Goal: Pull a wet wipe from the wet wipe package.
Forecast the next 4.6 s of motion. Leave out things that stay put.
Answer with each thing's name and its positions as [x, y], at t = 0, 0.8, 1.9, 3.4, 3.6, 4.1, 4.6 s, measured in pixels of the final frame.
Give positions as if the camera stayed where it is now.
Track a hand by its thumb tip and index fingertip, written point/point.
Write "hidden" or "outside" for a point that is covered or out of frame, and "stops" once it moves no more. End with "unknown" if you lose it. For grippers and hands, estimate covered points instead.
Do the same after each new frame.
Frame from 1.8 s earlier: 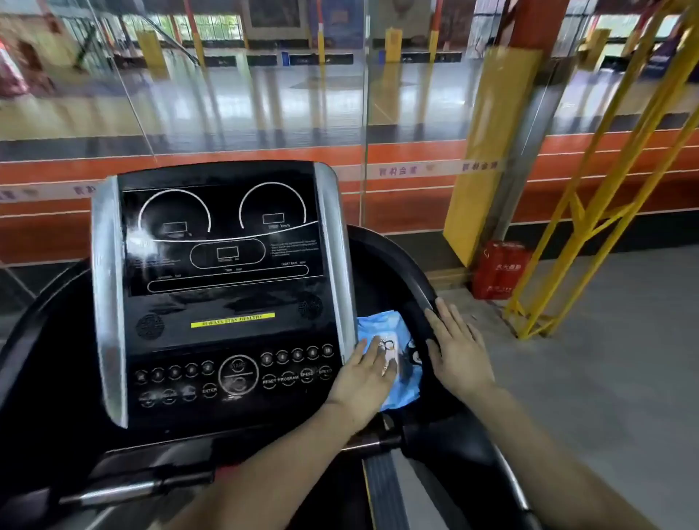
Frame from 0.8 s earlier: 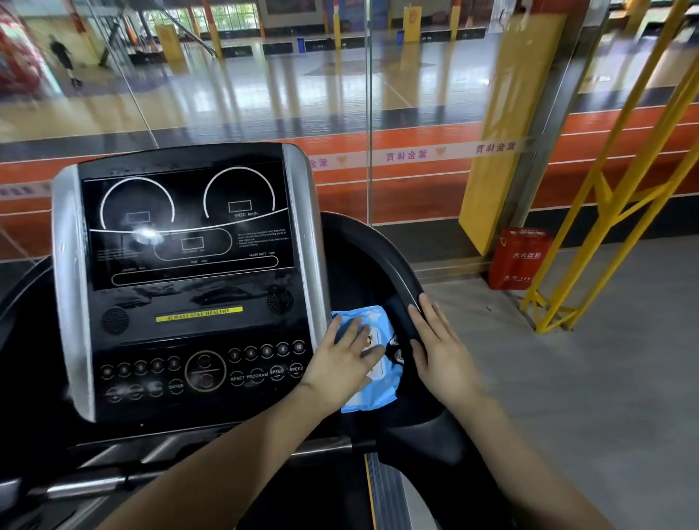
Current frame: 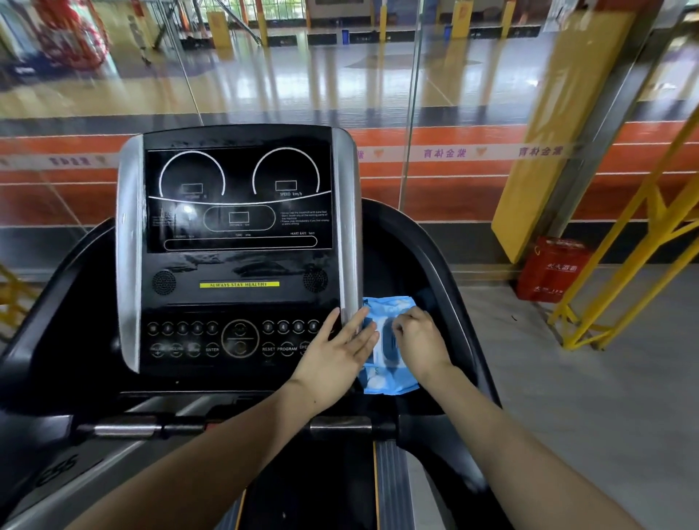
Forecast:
right hand: [407, 333]/[400, 336] [399, 342]/[399, 341] [394, 346]/[400, 343] [402, 337]/[408, 348] [404, 333]/[409, 344] [396, 327]/[408, 333] [406, 324]/[406, 331]

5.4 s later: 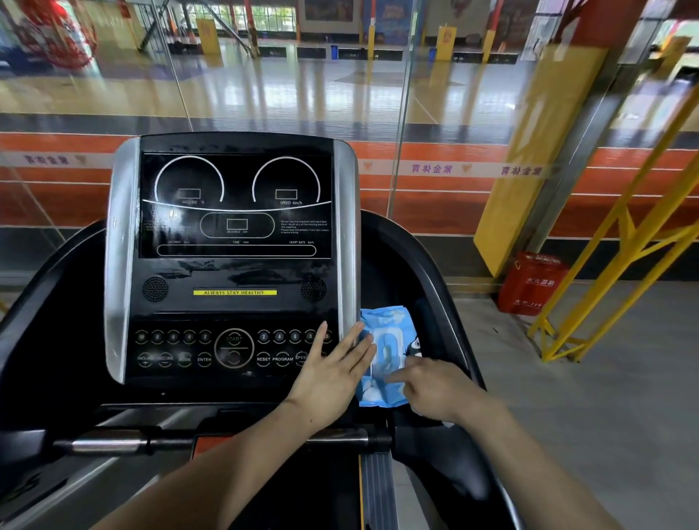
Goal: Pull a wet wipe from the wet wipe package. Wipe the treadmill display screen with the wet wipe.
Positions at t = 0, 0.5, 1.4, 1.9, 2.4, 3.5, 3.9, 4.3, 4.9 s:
white wet wipe: [418, 385] [423, 407] [434, 352] [363, 295] [277, 255] [136, 201] [129, 213] [140, 208] [127, 211]
blue wet wipe package: [388, 356] [387, 355] [391, 356] [327, 297] stops
left hand: [350, 377]/[370, 338] [349, 378]/[367, 337] [385, 355]/[399, 337] [346, 277]/[348, 276] [277, 223]/[276, 234] [123, 166]/[112, 157] [126, 184]/[121, 179] [135, 184]/[133, 184] [116, 181]/[113, 180]
right hand: [406, 382]/[381, 376] [406, 369]/[383, 336] [437, 323]/[435, 319] [364, 261]/[364, 245] [307, 247]/[311, 242] [176, 182]/[164, 185] [161, 190]/[157, 186] [162, 176]/[142, 171] [136, 186]/[130, 190]

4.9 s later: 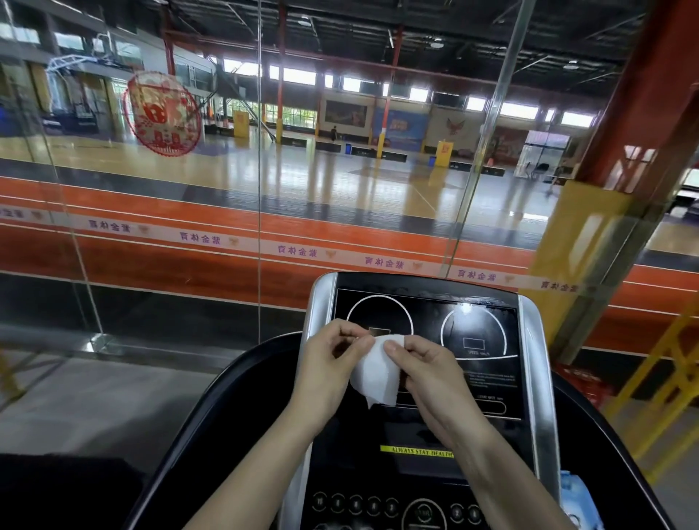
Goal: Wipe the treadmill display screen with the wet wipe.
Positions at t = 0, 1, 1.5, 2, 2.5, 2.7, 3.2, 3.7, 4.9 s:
white wet wipe: [378, 372] [374, 301] [384, 302] [412, 306] [435, 307] [372, 305] [420, 311] [449, 315] [503, 337]
left hand: [368, 339]/[369, 338] [327, 323]/[322, 296] [327, 324]/[322, 298] [330, 328]/[322, 299] [333, 327]/[323, 299] [335, 327]/[324, 300] [361, 324]/[356, 297] [392, 317]/[389, 289] [414, 315]/[411, 285]
right hand: [387, 345]/[376, 347] [352, 334]/[360, 298] [370, 332]/[372, 297] [398, 332]/[398, 299] [426, 335]/[427, 303] [364, 331]/[361, 296] [404, 334]/[410, 303] [425, 332]/[435, 306] [470, 353]/[495, 330]

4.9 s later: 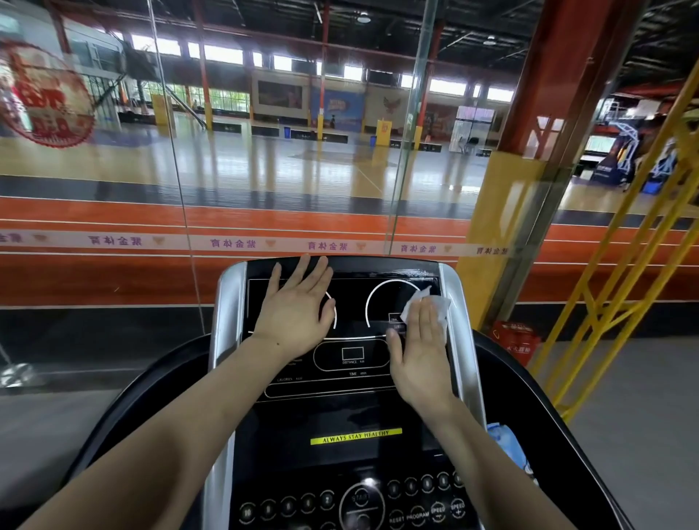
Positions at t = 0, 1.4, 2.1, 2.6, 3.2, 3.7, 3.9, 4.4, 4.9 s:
white wet wipe: [424, 307] [408, 299] [378, 326] [375, 334] [398, 352] [390, 363] [429, 364] [428, 361] [424, 327]
left hand: [332, 297]/[329, 266] [292, 320]/[297, 285] [309, 308]/[310, 273] [319, 308]/[317, 272] [317, 312]/[317, 273] [312, 316]/[316, 274] stops
right hand: [392, 328]/[417, 301] [383, 324]/[397, 291] [352, 356]/[370, 315] [346, 366]/[365, 326] [377, 385]/[391, 342] [368, 403]/[382, 358] [398, 393]/[419, 355] [397, 396]/[423, 353] [392, 357]/[418, 318]

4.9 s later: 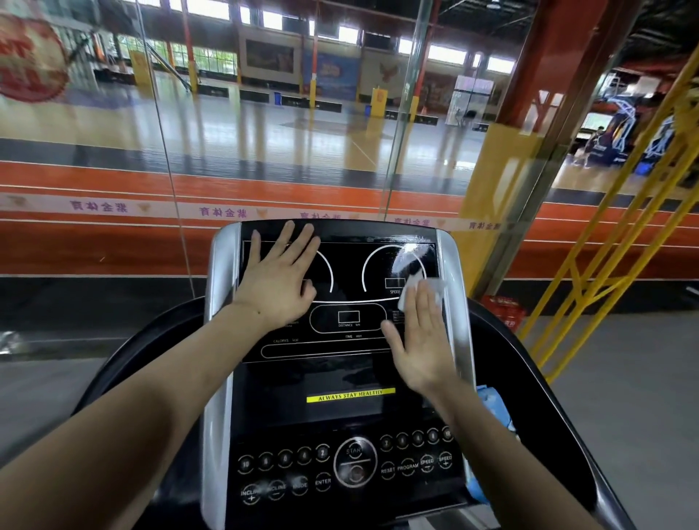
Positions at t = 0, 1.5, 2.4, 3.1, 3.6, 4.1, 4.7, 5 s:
white wet wipe: [421, 292] [404, 251] [377, 271] [356, 292] [336, 300] [324, 301] [307, 337] [296, 267]
left hand: [309, 280]/[313, 236] [310, 276]/[314, 234] [314, 276]/[313, 234] [270, 307]/[280, 278] [244, 311]/[250, 285] [232, 312]/[234, 281] [219, 316]/[228, 277] [219, 314]/[222, 275]
right hand: [388, 320]/[414, 283] [395, 291]/[391, 251] [380, 307]/[364, 269] [356, 339]/[343, 295] [339, 346]/[325, 303] [327, 346]/[313, 304] [314, 388]/[294, 344] [289, 313]/[285, 270]

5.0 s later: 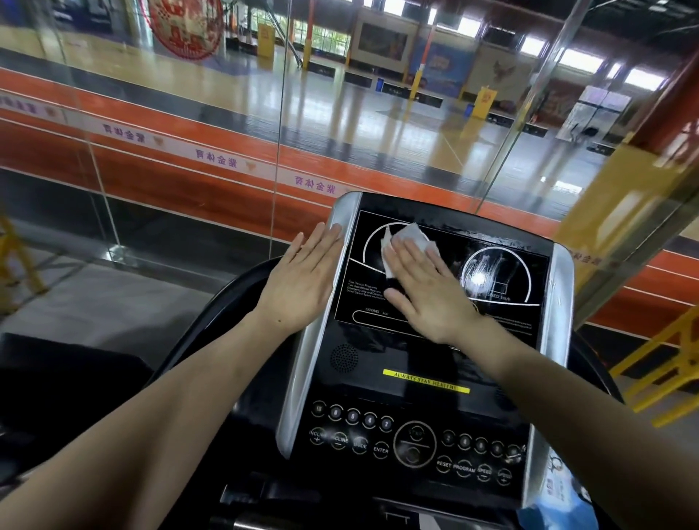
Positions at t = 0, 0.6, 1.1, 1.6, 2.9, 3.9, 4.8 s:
white wet wipe: [405, 246] [369, 291] [365, 271] [371, 255] [436, 253] [449, 278] [379, 303]
right hand: [390, 287]/[392, 247] [360, 337]/[354, 292] [353, 316]/[350, 276] [358, 288]/[355, 251] [418, 276]/[426, 243] [429, 308]/[438, 271] [367, 338]/[368, 299]

